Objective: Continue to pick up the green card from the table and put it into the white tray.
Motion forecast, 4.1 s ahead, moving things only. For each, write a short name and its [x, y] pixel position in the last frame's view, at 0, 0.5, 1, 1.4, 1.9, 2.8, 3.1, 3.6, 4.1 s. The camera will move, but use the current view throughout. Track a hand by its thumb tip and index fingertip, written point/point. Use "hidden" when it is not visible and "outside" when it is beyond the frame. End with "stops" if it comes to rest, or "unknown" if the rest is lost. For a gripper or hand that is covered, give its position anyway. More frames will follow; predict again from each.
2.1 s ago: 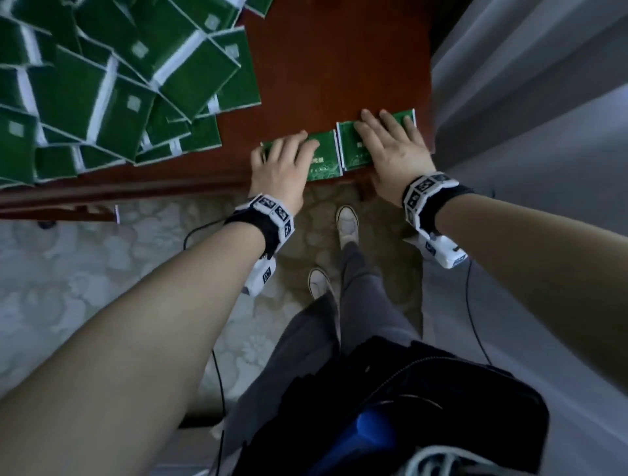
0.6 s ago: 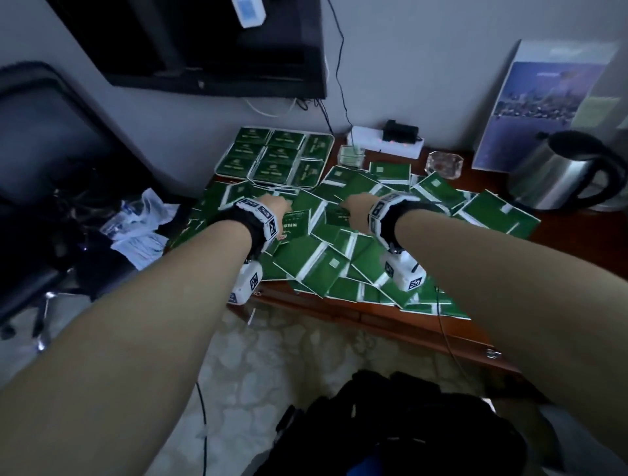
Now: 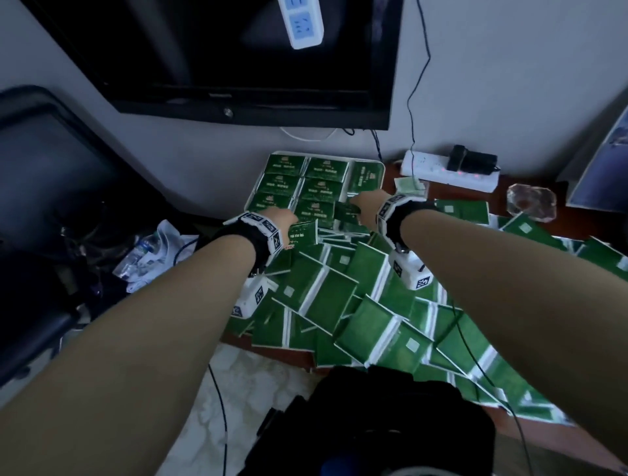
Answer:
green card with white stripe: [299, 234] [283, 202] [283, 180] [275, 183] stops
green card with white stripe: [349, 213] [321, 193] [313, 185] [318, 192] stops
left hand: [284, 238]/[292, 222] [265, 200]/[279, 192] [266, 185]/[281, 172] [263, 195]/[284, 181] [274, 194]/[286, 181] [276, 196]/[284, 181] [283, 189]/[292, 187] [364, 239]/[362, 240] [525, 344]/[524, 347]
right hand: [366, 209]/[352, 200] [333, 191]/[327, 185] [323, 190]/[314, 179] [320, 206]/[309, 182] [320, 204]/[314, 179] [314, 203]/[311, 178] [323, 194]/[320, 187] [423, 264]/[424, 269] outside

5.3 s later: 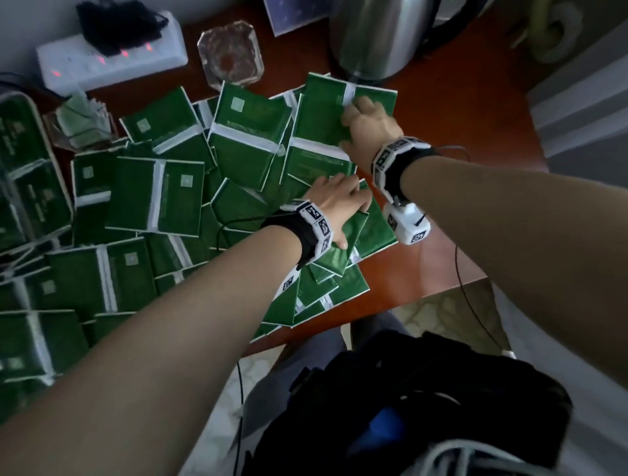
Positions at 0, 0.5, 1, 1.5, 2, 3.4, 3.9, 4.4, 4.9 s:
green card with white stripe: [332, 228] [335, 228] [348, 192] [414, 166] [429, 220] [387, 293] [86, 402] outside outside
green card with white stripe: [320, 149] [328, 149] [410, 144] [506, 140] [508, 201] [470, 256] [167, 359] [11, 365] outside
left hand: [341, 248]/[354, 207] [346, 243]/[350, 204] [351, 177]/[352, 151] [397, 151]/[405, 134] [455, 273]/[436, 208] [405, 347]/[367, 305] outside/[18, 423] outside outside
right hand: [347, 143]/[349, 117] [354, 139]/[348, 91] [440, 117]/[419, 104] [538, 111]/[519, 91] [473, 241]/[480, 181] [506, 234]/[488, 218] [207, 329]/[203, 311] [35, 343]/[55, 326] outside

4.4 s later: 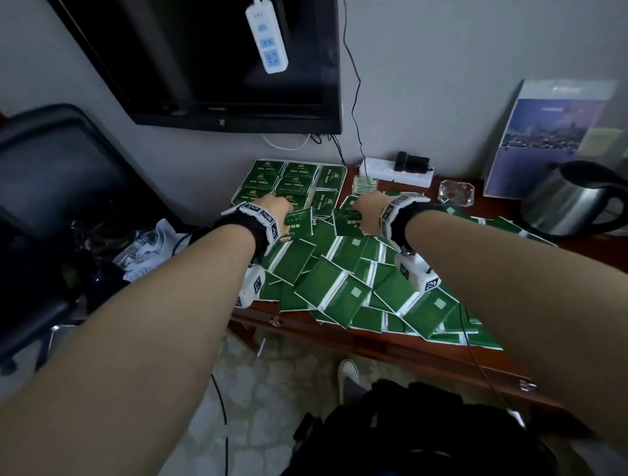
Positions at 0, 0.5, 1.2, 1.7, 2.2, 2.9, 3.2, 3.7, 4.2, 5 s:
green card with white stripe: [297, 223] [275, 187] [257, 193] [255, 199] stops
green card with white stripe: [348, 222] [312, 187] [284, 196] [285, 202] stops
left hand: [285, 227]/[290, 209] [264, 185]/[269, 176] [244, 192]/[258, 189] [248, 205]/[257, 195] [251, 209]/[254, 194] [276, 200]/[282, 192] [338, 220]/[341, 219] [429, 267]/[426, 266] [484, 257]/[470, 259] [508, 243]/[475, 226]
right hand: [368, 218]/[369, 221] [322, 180]/[323, 183] [294, 197]/[289, 190] [279, 207]/[286, 195] [278, 211]/[286, 196] [298, 204]/[300, 201] [369, 234]/[370, 241] [513, 329]/[526, 334] [554, 316]/[554, 322] [501, 297]/[531, 291]

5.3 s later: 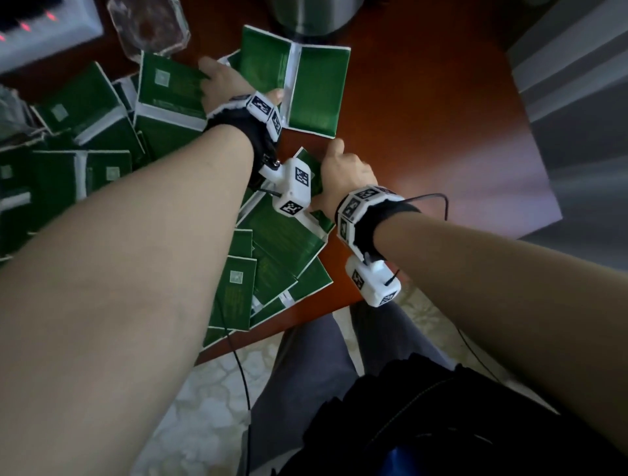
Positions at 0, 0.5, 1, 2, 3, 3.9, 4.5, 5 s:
green card with white stripe: [292, 83] [296, 97] [322, 154] [373, 264] outside outside outside outside
green card with white stripe: [299, 216] [372, 192] [430, 172] [448, 251] outside outside outside outside
left hand: [284, 87]/[220, 74] [273, 127]/[249, 118] [293, 148]/[289, 145] [381, 292]/[391, 254] outside outside outside outside
right hand: [305, 208]/[333, 166] [389, 179]/[401, 163] [466, 148]/[451, 124] [441, 279]/[425, 239] outside outside outside outside

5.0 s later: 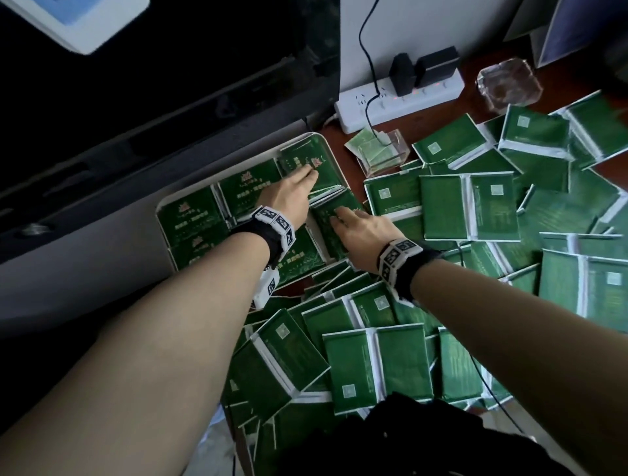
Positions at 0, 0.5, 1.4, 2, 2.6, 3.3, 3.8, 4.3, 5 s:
green card with white stripe: [584, 287] [584, 287] [584, 287] [584, 287] [594, 287] [604, 271] outside outside outside
left hand: [297, 195]/[313, 171] [294, 201]/[315, 172] [429, 241]/[434, 245] [612, 286]/[612, 289] [581, 304]/[624, 282] [594, 298]/[626, 268] outside outside outside
right hand: [355, 248]/[337, 220] [344, 252]/[333, 219] [496, 274]/[481, 269] outside outside outside outside outside outside

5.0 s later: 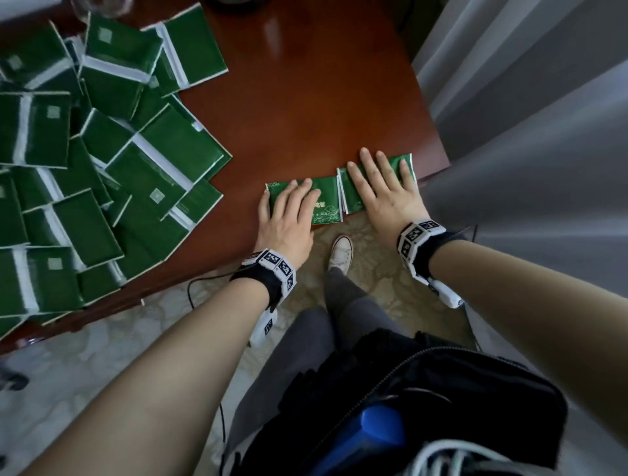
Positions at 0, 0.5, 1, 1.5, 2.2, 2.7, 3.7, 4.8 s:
green card with white stripe: [304, 201] [210, 260] outside outside outside outside outside outside
green card with white stripe: [377, 183] [263, 253] outside outside outside outside outside outside
left hand: [309, 236]/[312, 194] [199, 260]/[196, 245] outside outside outside outside outside outside
right hand: [373, 213]/[355, 162] [313, 231]/[289, 224] [47, 233]/[47, 236] outside outside outside outside outside

